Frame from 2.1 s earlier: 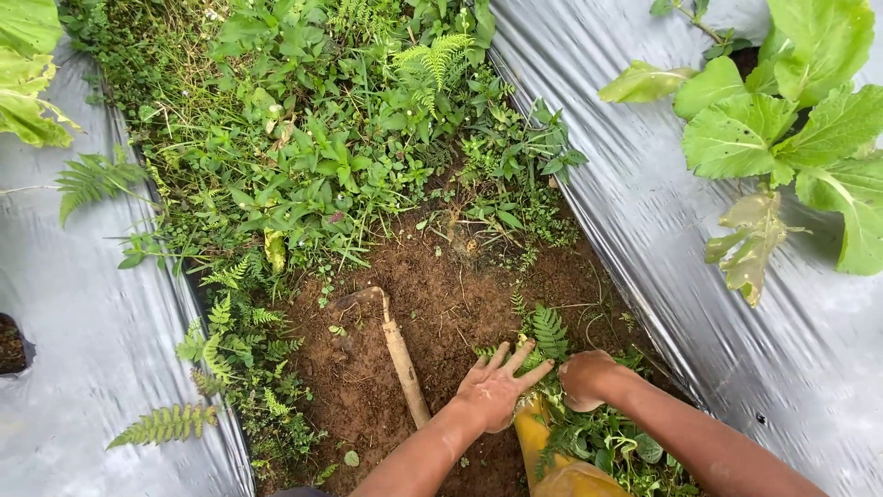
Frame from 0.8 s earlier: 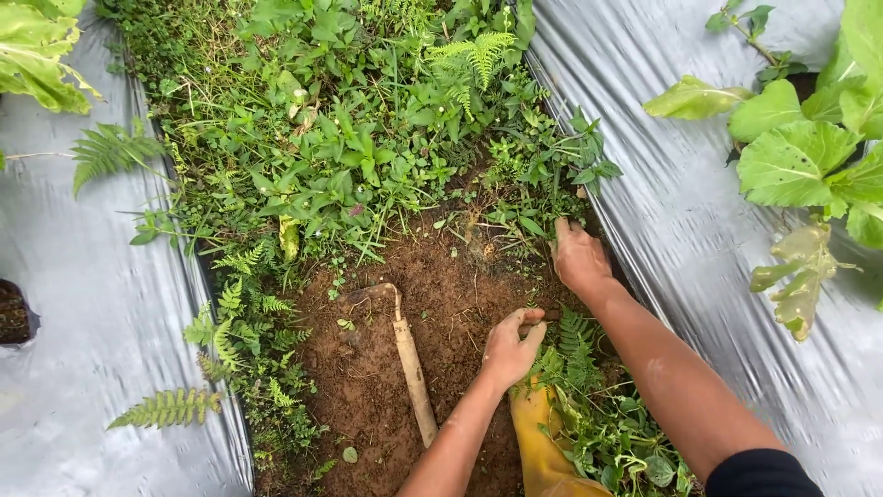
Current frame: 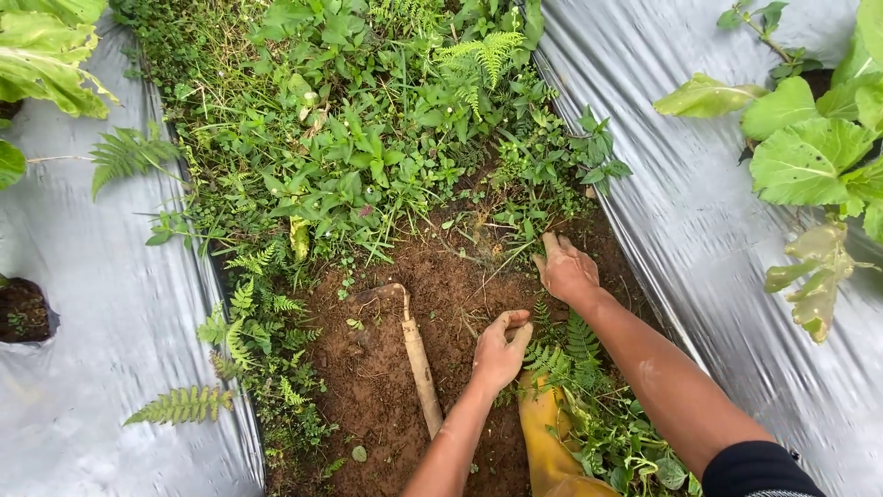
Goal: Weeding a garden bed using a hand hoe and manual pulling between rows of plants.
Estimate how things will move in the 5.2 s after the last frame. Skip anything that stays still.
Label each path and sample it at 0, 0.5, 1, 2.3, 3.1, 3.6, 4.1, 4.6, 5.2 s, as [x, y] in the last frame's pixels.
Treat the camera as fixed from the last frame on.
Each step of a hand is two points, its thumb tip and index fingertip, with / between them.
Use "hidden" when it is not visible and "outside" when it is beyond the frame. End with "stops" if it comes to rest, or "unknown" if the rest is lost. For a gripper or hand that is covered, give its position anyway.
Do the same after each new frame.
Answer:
long grass clump: [527, 246] [526, 256] [516, 251] [558, 283] [553, 338] [546, 337] [563, 340] stops
left hand: [529, 327]/[528, 316] [534, 332]/[531, 320] [533, 331]/[531, 320] [547, 333]/[528, 309] [573, 392]/[578, 374] [563, 369]/[566, 343] [559, 356]/[543, 310] [569, 371]/[556, 321] [563, 367]/[549, 320]
right hand: [542, 266]/[546, 241] [547, 298]/[559, 312] [535, 287]/[541, 253] [580, 338]/[594, 336] [555, 304]/[561, 282] [554, 296]/[561, 302] [583, 253]/[565, 223] [542, 233]/[540, 214] [551, 239]/[556, 233]

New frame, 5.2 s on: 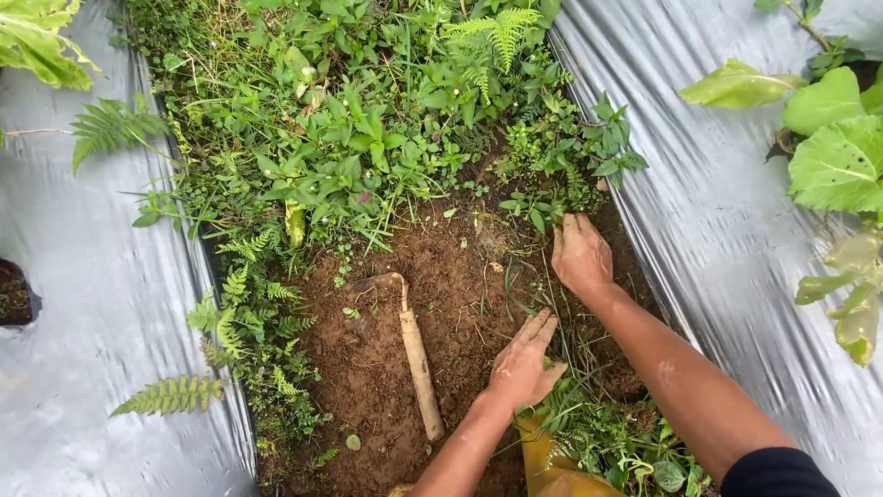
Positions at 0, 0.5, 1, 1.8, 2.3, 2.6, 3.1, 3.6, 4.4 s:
small broadleaf weed: [528, 208] [528, 208] [528, 208] [528, 208] [528, 208] [528, 208] [528, 208] [514, 198] [517, 261]
left hand: [566, 366]/[554, 317] [571, 365]/[555, 317] [575, 357]/[560, 311] [566, 356]/[552, 311] [569, 353]/[553, 312] [566, 351]/[549, 310] [567, 352]/[551, 311] [542, 341]/[523, 304] [527, 340]/[510, 308]
right hand: [559, 232]/[564, 226] [553, 256]/[560, 235] [593, 226]/[592, 193] [565, 230]/[568, 203] [564, 293]/[567, 275] [584, 227]/[581, 193] [573, 233]/[565, 208] [543, 220]/[531, 181] [541, 262]/[521, 248]

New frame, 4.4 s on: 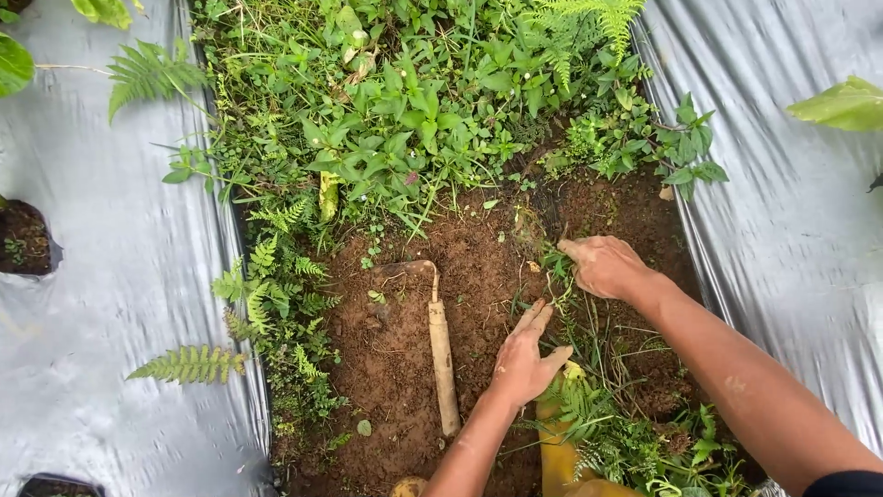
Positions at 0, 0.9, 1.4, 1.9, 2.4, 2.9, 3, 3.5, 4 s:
hand hoe with wooden handle: [439, 335] [439, 335] [439, 335] [439, 335] [439, 335] [439, 335] [439, 335] [449, 322] [465, 328]
long grass clump: [593, 338] [593, 338] [603, 373] [622, 390] [588, 396] stops
small broadleaf weed: [557, 262] [576, 271] [575, 320] [597, 349] hidden hidden hidden hidden hidden
left hand: [569, 348]/[549, 311] [565, 355]/[546, 316] [583, 366]/[561, 322] [614, 395]/[608, 362] [490, 340]/[485, 314] [320, 369]/[330, 334] [306, 395]/[317, 363] [317, 376]/[333, 351] [320, 365]/[327, 342]
right hand: [583, 267]/[561, 249] [592, 285]/[598, 274] [607, 333]/[598, 317] [642, 374]/[635, 340] [550, 334]/[540, 324] [442, 405]/[440, 363] [435, 402]/[435, 365] [432, 375]/[452, 341] [459, 400]/[499, 363]

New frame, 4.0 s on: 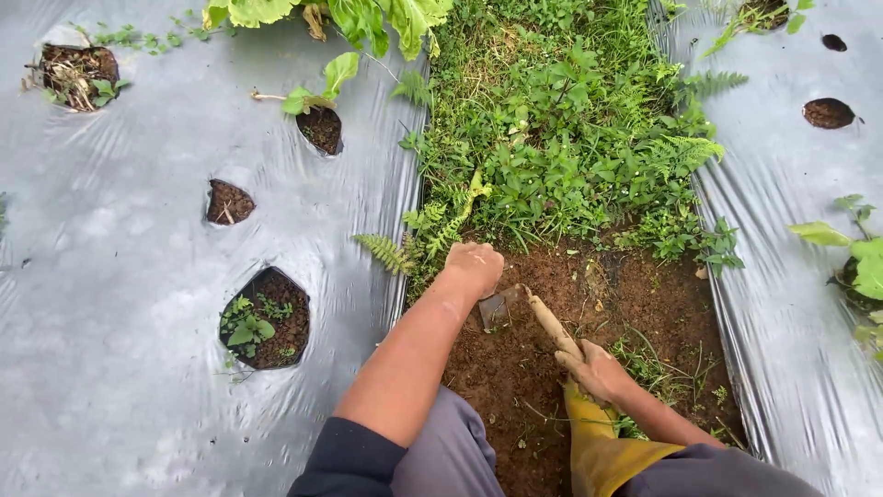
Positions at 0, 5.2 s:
hand hoe with wooden handle: [549, 323] [610, 267]
left hand: [485, 283]/[487, 274] [421, 302]/[425, 287]
right hand: [558, 351]/[579, 346] [622, 285]/[639, 285]

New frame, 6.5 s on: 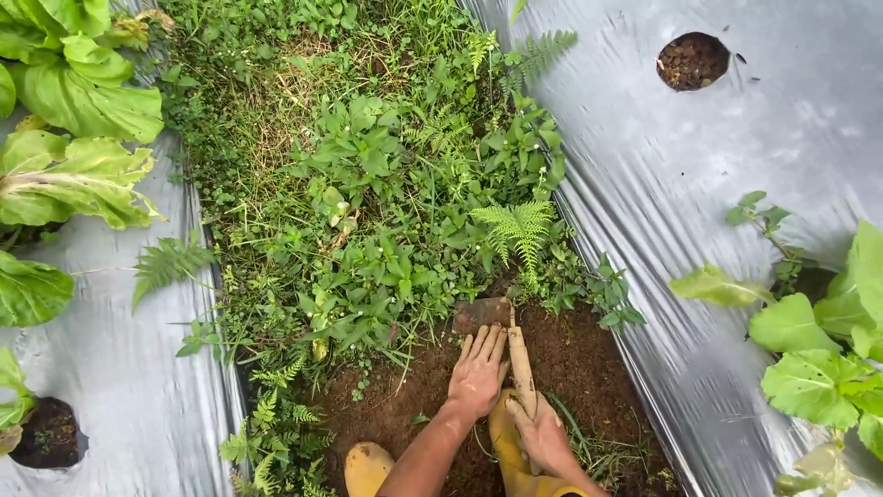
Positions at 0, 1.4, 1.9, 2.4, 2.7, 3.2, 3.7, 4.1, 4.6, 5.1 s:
hand hoe with wooden handle: [519, 355] [575, 362] [595, 345] [577, 320] [574, 334] [572, 319] [571, 324] [566, 307] [565, 311] [577, 343]
left hand: [510, 363]/[504, 333] [527, 255]/[532, 261] [558, 284]/[538, 279] [549, 291]/[544, 285] [521, 316]/[527, 307] [464, 338]/[477, 315] [463, 330]/[474, 311] [467, 327]/[475, 309] [464, 332]/[476, 316] [517, 312]/[539, 277]
right hand: [509, 401]/[517, 395] [551, 410]/[565, 411] [577, 399]/[607, 394] [577, 376]/[595, 374] [576, 392]/[594, 389] [571, 373]/[584, 371] [567, 385]/[580, 376] [574, 355]/[578, 360] [567, 369]/[574, 366] [562, 397]/[578, 398]

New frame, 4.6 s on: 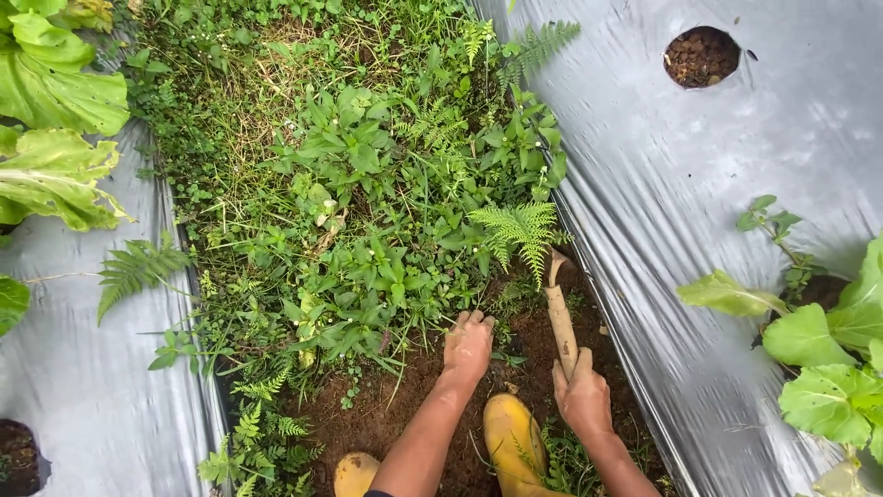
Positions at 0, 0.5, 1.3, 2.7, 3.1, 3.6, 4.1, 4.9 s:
hand hoe with wooden handle: [559, 312] [570, 344] [564, 335] [527, 328] [527, 345] [532, 349] [525, 354] [503, 305]
left hand: [455, 333]/[467, 315] [509, 312]/[531, 276] [479, 324]/[509, 301] [417, 339]/[430, 324] [446, 369]/[452, 365] [432, 391]/[438, 387] [392, 400]/[409, 371] [406, 400]/[419, 385]
right hand: [561, 371]/[567, 368] [555, 399]/[572, 400] [548, 392]/[563, 392] [530, 388]/[545, 375] [567, 396]/[572, 359] [507, 400]/[527, 395] [492, 396]/[507, 399] [475, 354]/[494, 354]

